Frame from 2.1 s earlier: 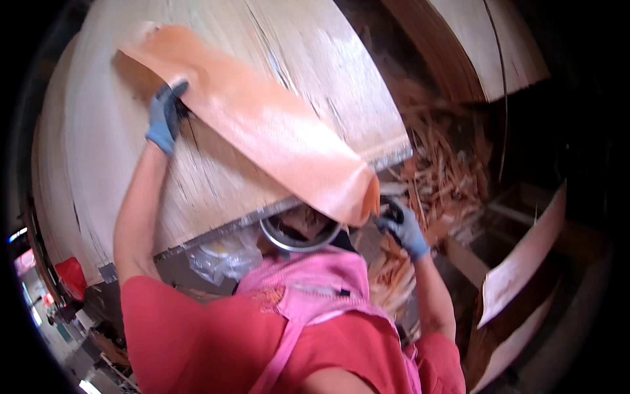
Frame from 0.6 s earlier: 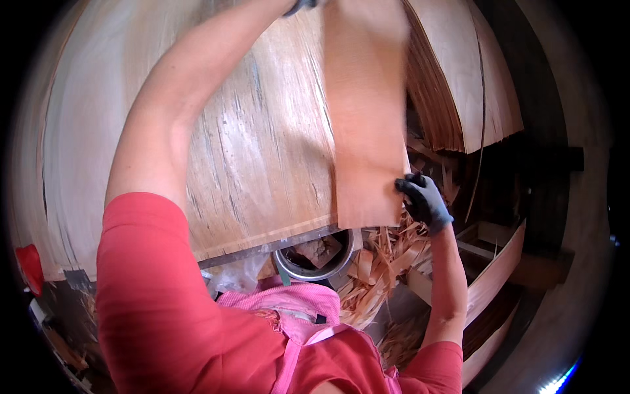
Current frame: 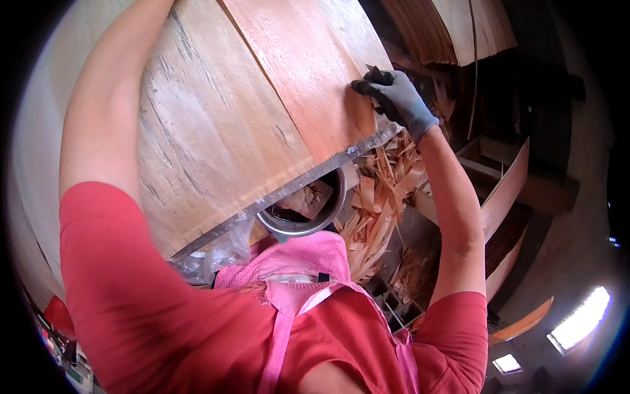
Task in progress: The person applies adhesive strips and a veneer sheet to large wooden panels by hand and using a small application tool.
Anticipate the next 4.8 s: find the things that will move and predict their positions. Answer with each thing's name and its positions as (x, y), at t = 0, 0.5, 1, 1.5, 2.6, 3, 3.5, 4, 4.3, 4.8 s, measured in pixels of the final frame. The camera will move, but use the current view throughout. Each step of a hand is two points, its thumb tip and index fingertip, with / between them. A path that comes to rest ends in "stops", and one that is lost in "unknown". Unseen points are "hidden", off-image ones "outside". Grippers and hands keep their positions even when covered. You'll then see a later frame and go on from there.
reddish veneer sheet: (300, 69) (304, 79) (286, 30) (263, 2) stops
black knife: (376, 75) (369, 82) (363, 37) outside outside (285, 80) outside outside outside (323, 29)
right hand: (355, 85)/(358, 90) (350, 92)/(358, 91) (360, 51)/(356, 39) outside (256, 13)/outside (309, 112)/(292, 74) (336, 11)/outside outside outside (347, 45)/(328, 20)

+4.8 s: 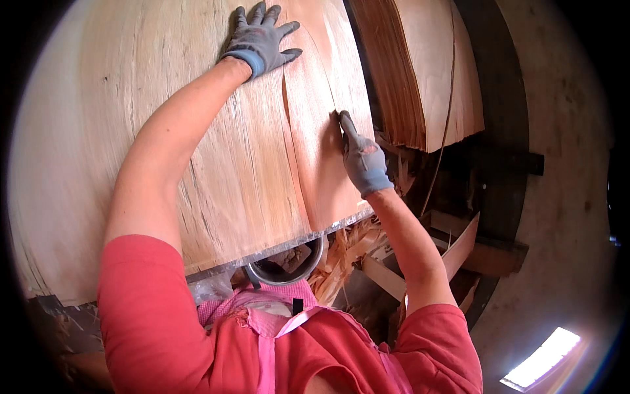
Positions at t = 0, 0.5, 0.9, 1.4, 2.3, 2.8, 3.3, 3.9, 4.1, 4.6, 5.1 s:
reddish veneer sheet: (320, 113) (320, 113) (320, 113) (305, 68) (323, 179) stops
black knife: (339, 120) (385, 227) (325, 125) (313, 131) (302, 122) (321, 136) stops
right hand: (351, 138)/(344, 112) (387, 238)/(385, 216) (322, 135)/(325, 133) (320, 145)/(324, 129) (303, 136)/(302, 120) (387, 175)/(388, 165) (379, 234)/(388, 222) (345, 270)/(339, 260) (332, 285)/(323, 277) (304, 303)/(295, 296) (285, 313)/(277, 306)

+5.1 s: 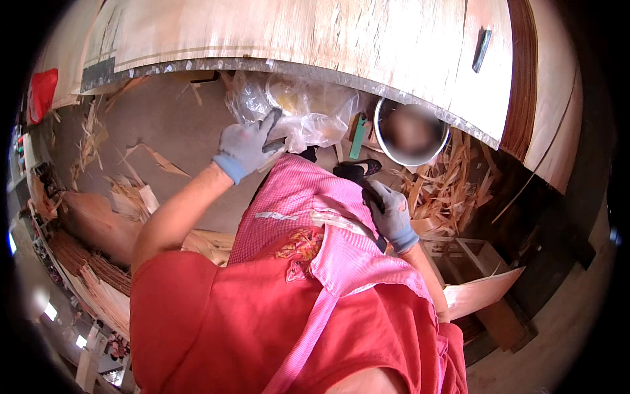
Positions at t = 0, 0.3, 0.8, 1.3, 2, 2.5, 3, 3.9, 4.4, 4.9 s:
white perforated tape strip: hidden hidden hidden hidden (305, 126) (296, 127) (300, 125) (336, 75) (290, 77) (527, 142)
clear plastic bag: (295, 111) (303, 108) (292, 100) (290, 98) (290, 96) (284, 96) (288, 96) (281, 109) (246, 95) (313, 106)
left hand: (273, 140)/(275, 113) (277, 109)/(274, 96) (237, 131)/(235, 110) (268, 130)/(259, 103) (275, 145)/(278, 139) (277, 142)/(277, 129) (275, 138)/(275, 127) (239, 146)/(233, 133) (317, 118)/(294, 79) (302, 113)/(295, 84)
right hand: (367, 198)/(365, 184) (335, 192)/(327, 174) (282, 132)/(284, 121) (295, 120)/(295, 113) (297, 134)/(295, 119) (288, 133)/(288, 118) (299, 131)/(298, 115) (348, 74)/(337, 64) (273, 48)/(258, 38) unknown

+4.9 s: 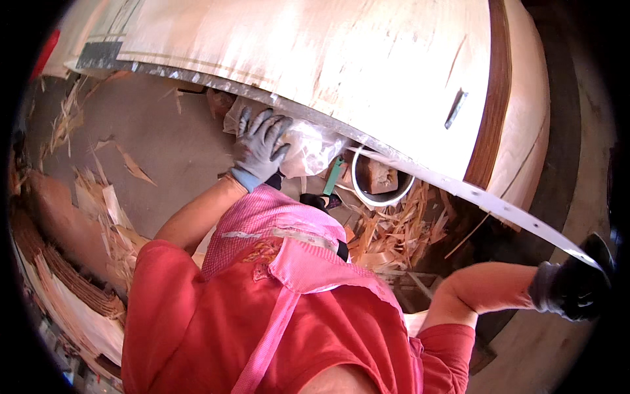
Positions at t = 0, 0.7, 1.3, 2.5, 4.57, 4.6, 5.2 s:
white perforated tape strip: (482, 199) (391, 199) (397, 200) (379, 169) (264, 113) (250, 108) (343, 161)
clear plastic bag: (300, 143) (292, 150) (277, 129) (274, 130) (296, 155) stops
left hand: (288, 147)/(288, 119) (267, 153)/(277, 117) (342, 163)/(357, 151) (337, 155)/(349, 142) (92, 49)/(85, 54) (75, 53)/(69, 56) (320, 149)/(322, 135)
right hand: (591, 259)/(603, 246) (457, 275)/(464, 272) (340, 179)/(348, 157) (379, 178)/(377, 171) (341, 186)/(365, 167) (341, 187)/(365, 168) (355, 198)/(396, 124)

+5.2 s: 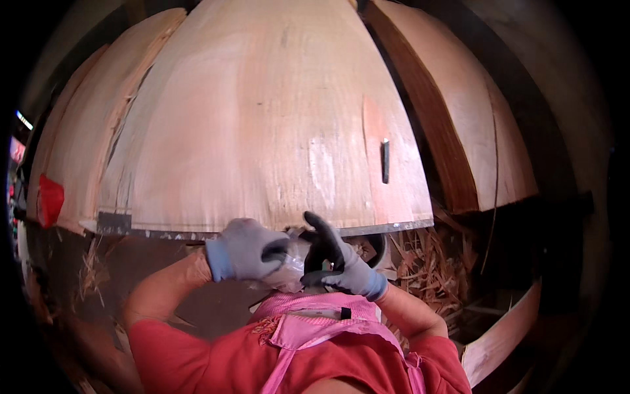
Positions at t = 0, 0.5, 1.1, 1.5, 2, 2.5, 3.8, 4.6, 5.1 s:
white perforated tape strip: (295, 258) (295, 229) (343, 182) (358, 176) (311, 148) (321, 131) (311, 141) (311, 150) (405, 215)
left hand: (273, 258)/(272, 248) (331, 185)/(327, 144) (369, 148)/(369, 148) (375, 145)/(375, 145) (339, 96)/(338, 101) (360, 97)/(359, 102) (354, 100)/(352, 103) (356, 158)/(355, 165) (400, 213)/(398, 218)
right hand: (309, 278)/(312, 218) (339, 222)/(334, 214) (378, 136)/(377, 134) (386, 127)/(385, 122) (372, 110)/(376, 104) (364, 111)/(376, 91) (358, 82)/(365, 69) (395, 100)/(401, 87) (428, 190)/(440, 175)

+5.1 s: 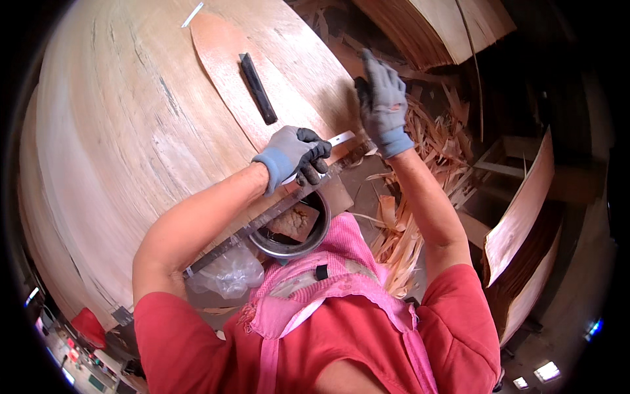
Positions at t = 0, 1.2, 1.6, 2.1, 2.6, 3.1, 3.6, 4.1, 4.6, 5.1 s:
black knife: (258, 89) (258, 89) (258, 89) (258, 89) (258, 89) (258, 89) (258, 89) (258, 89) (269, 75) (243, 128)
white perforated tape strip: (337, 140) (201, 238) (236, 153) (218, 173) (217, 184) (216, 180) (251, 141) (144, 290) (239, 327) (233, 316)
left hand: (327, 144)/(327, 150) (255, 200)/(258, 210) (232, 164)/(241, 163) (271, 73)/(268, 85) (268, 71)/(267, 86) (214, 105)/(222, 114) (247, 146)/(254, 144) (100, 336)/(94, 325) (232, 335)/(237, 334) (251, 330)/(256, 332)
right hand: (359, 83)/(367, 53) (250, 147)/(231, 121) (276, 117)/(269, 90) (276, 21)/outside (256, 25)/(250, 0) (254, 34)/(244, 12) (182, 86)/(173, 58) (217, 45)/(224, 8) (283, 70)/(279, 59) (257, 126)/(251, 122)

